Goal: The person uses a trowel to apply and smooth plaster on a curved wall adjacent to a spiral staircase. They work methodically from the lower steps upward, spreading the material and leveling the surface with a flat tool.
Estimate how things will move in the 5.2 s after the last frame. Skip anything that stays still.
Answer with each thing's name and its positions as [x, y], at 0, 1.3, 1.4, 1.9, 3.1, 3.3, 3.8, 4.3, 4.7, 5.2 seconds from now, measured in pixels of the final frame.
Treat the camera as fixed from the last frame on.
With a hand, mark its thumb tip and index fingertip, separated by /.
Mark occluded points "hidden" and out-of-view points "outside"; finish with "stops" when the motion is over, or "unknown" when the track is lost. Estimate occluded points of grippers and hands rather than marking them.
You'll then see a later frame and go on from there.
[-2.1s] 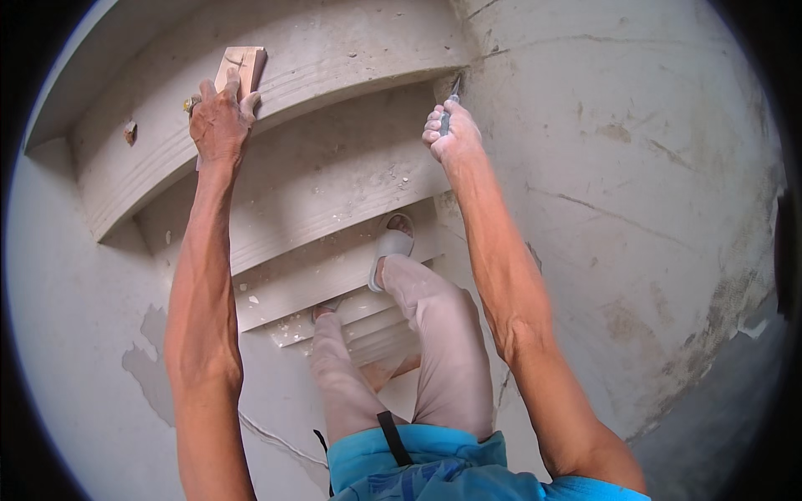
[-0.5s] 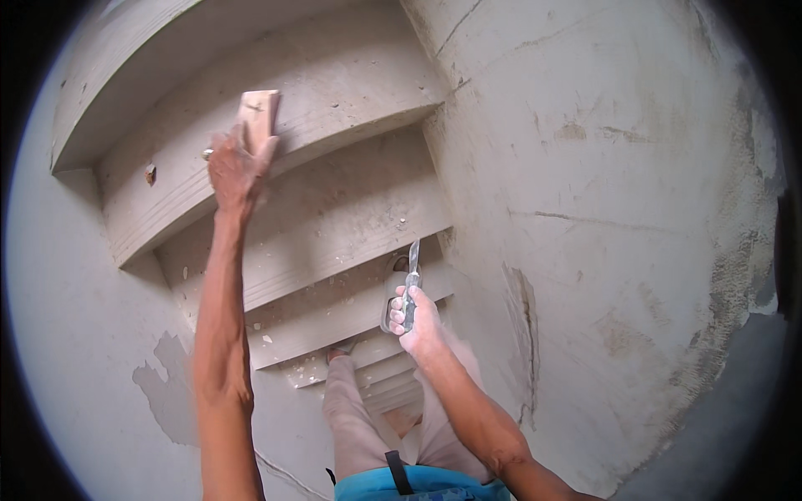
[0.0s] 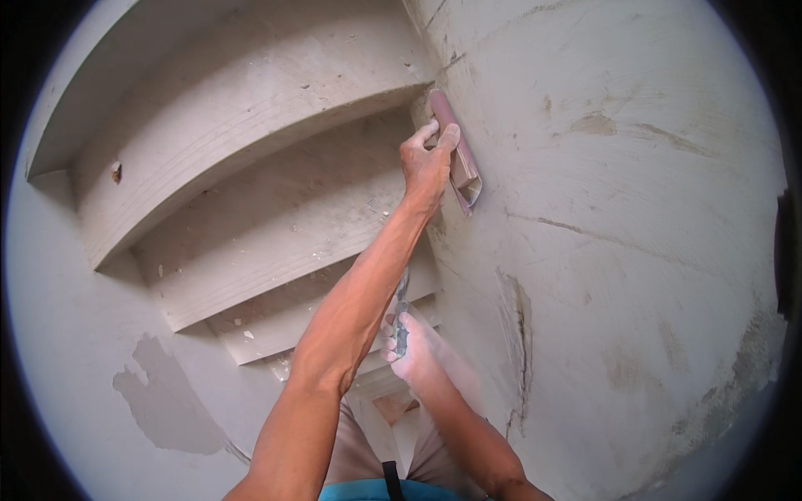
wooden sanding block with pink sandpaper: [456, 150] [474, 158] [468, 156] [463, 143] [452, 136] [491, 117] [544, 175] [528, 194] [510, 193] [481, 186]
metal putty knife with gray handle: [401, 311] [368, 309] [365, 304] [355, 291] [348, 273] [350, 278] [351, 300] [330, 308] [321, 324] hidden
left hand: [451, 128]/[431, 123] [479, 148]/[452, 127] [477, 147]/[450, 128] [471, 134]/[443, 118] [471, 114]/[441, 104] [503, 114]/[465, 92] [561, 206]/[532, 143] [544, 211]/[516, 160] [519, 194]/[490, 162] [484, 182]/[454, 170]
right hand: [399, 312]/[392, 317] [372, 314]/[366, 321] [374, 315]/[367, 321] [373, 315]/[362, 319] [365, 307]/[360, 315] [365, 309]/[359, 315] [351, 315]/[345, 315] [334, 329]/[336, 329] [328, 347]/[338, 333] unknown

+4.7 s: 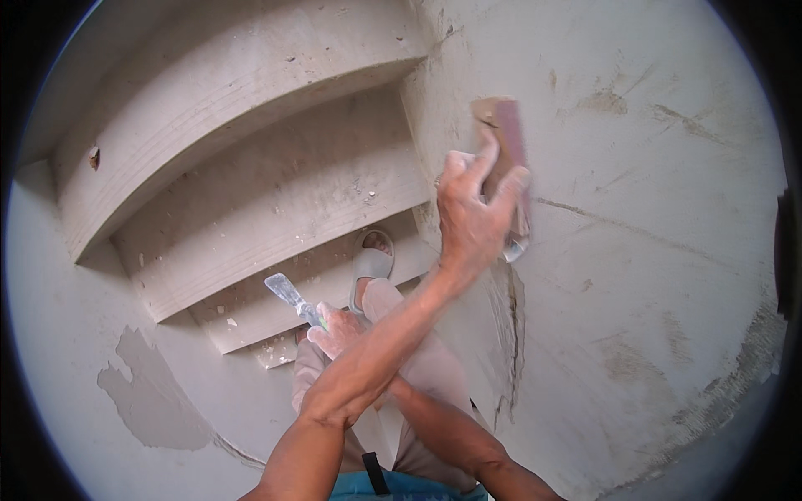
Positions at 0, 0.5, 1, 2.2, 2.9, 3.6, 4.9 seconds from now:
wooden sanding block with pink sandpaper: [504, 173] [472, 166] [472, 164] [497, 209] [460, 202] [440, 208] [436, 215]
metal putty knife with gray handle: [305, 309] hidden hidden [308, 350] [303, 338] [310, 351] [317, 352]
left hand: [514, 174]/[483, 141] [475, 161]/[444, 149] [481, 163]/[456, 143] [508, 216]/[478, 183] [470, 194]/[446, 178] [444, 193]/[423, 184] [442, 201]/[424, 188]

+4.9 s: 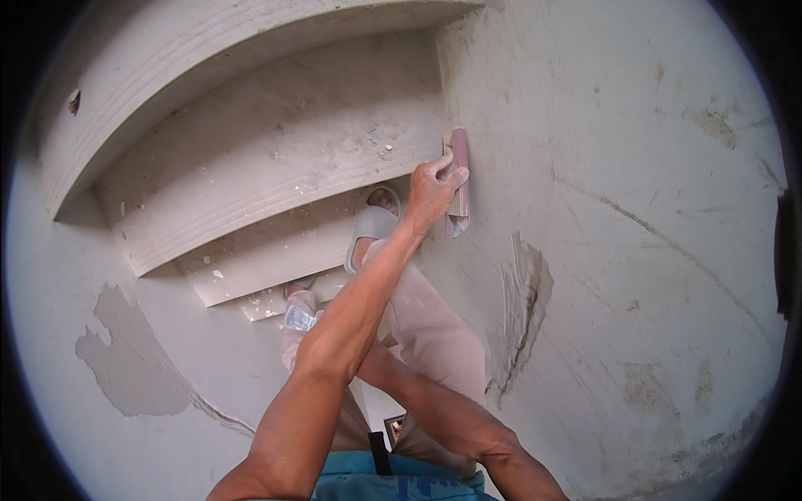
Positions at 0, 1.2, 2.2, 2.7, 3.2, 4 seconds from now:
wooden sanding block with pink sandpaper: [457, 180] outside hidden hidden hidden hidden
metal putty knife with gray handle: [308, 323] [439, 180] [448, 156] [454, 155] stops
left hand: [467, 167]/[446, 149] [190, 7]/outside [194, 6]/[174, 1] [186, 10]/[168, 8] [190, 7]/[168, 6] [200, 3]/[168, 2]
right hand: [322, 338]/[319, 324] [438, 182]/[426, 187] [442, 164]/[439, 168] [452, 160]/[442, 165] stops

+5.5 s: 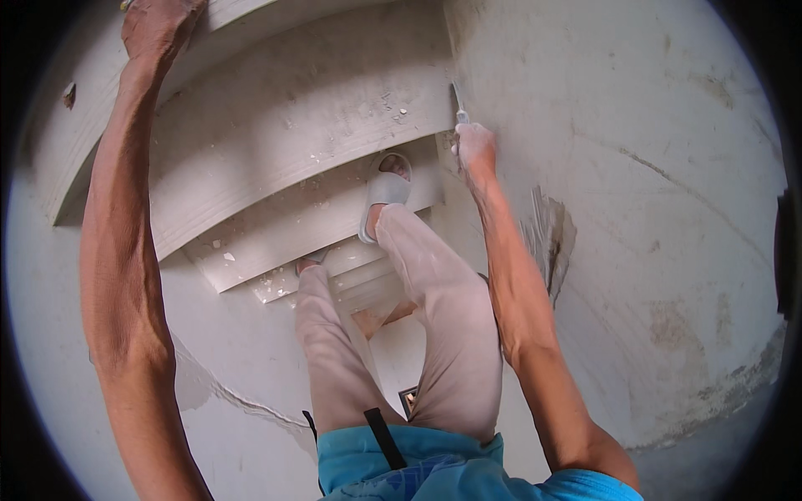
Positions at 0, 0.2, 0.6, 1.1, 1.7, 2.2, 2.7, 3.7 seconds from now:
wooden sanding block with pink sandpaper: hidden hidden hidden hidden [432, 97] [462, 98] [467, 120] [479, 150]
metal putty knife with gray handle: [462, 119] [466, 108] [463, 120] [431, 157] [492, 220] [497, 215] [503, 222] [505, 229]
left hand: outside outside outside outside [442, 80]/[422, 65] [469, 90]/[447, 76] [472, 116]/[456, 103] [486, 152]/[466, 127]
right hand: [461, 119]/[459, 134] [463, 122]/[460, 136] [462, 125]/[460, 138] [437, 172]/[433, 181] [482, 250]/[473, 237] [490, 247]/[481, 234] [496, 253]/[486, 239] [491, 259]/[486, 244]

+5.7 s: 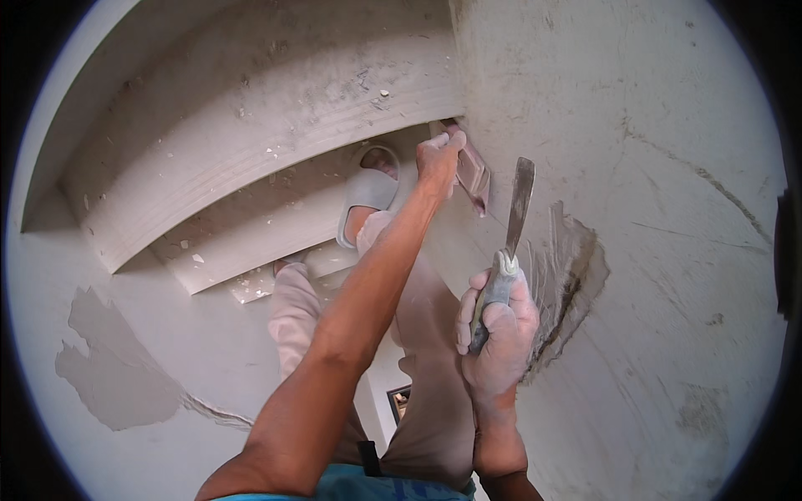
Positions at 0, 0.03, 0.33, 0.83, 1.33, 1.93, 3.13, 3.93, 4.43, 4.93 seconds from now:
wooden sanding block with pink sandpaper: [469, 165] [472, 167] [473, 176] [457, 167] [461, 166] [481, 183] [506, 160] [387, 39] outside outside
metal putty knife with gray handle: [506, 262] [506, 261] [509, 261] [510, 258] [507, 256] [512, 256] [502, 253] [471, 234] [453, 222] [456, 219]
left hand: [468, 136]/[452, 138] [467, 132]/[451, 134] [472, 149]/[457, 151] [458, 141]/[454, 148] [456, 145]/[444, 143] [485, 165]/[459, 154] [516, 173]/[508, 127] [406, 34]/outside outside outside
right hand: [489, 304]/[481, 283] [488, 304]/[481, 283] [489, 306]/[483, 282] [494, 298]/[483, 277] [493, 301]/[481, 280] [500, 298]/[484, 277] [484, 294]/[475, 272] [463, 270]/[450, 258] [449, 264]/[441, 248] [453, 260]/[446, 245]

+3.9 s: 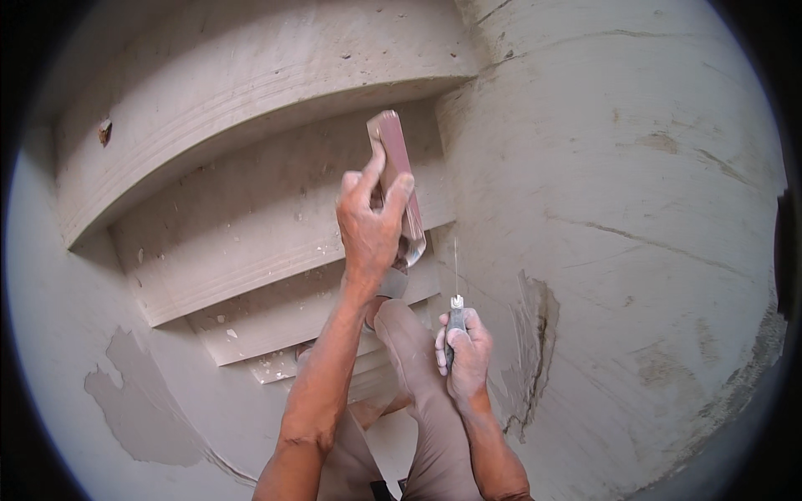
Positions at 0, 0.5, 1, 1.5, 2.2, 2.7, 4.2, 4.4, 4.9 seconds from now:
wooden sanding block with pink sandpaper: [397, 184] [466, 105] [498, 130] [498, 93] [476, 58] [486, 54] [494, 45] outside [655, 5]
metal putty knife with gray handle: [456, 304] [444, 299] [446, 297] [450, 302] [452, 299] [450, 298] [449, 297] [449, 297] [441, 284]
left hand: [408, 182]/[381, 151] [476, 81]/[455, 71] [508, 110]/[483, 89] [504, 69]/[478, 59] [482, 35]/[474, 44] [493, 25]/[485, 38] [500, 15]/[488, 27] outside unknown
right hand: [452, 329]/[444, 322] [443, 327]/[437, 317] [446, 325]/[441, 315] [448, 329]/[443, 319] [447, 329]/[443, 322] [449, 327]/[445, 318] [447, 323]/[442, 320] [447, 322]/[443, 322] [438, 305]/[441, 299]

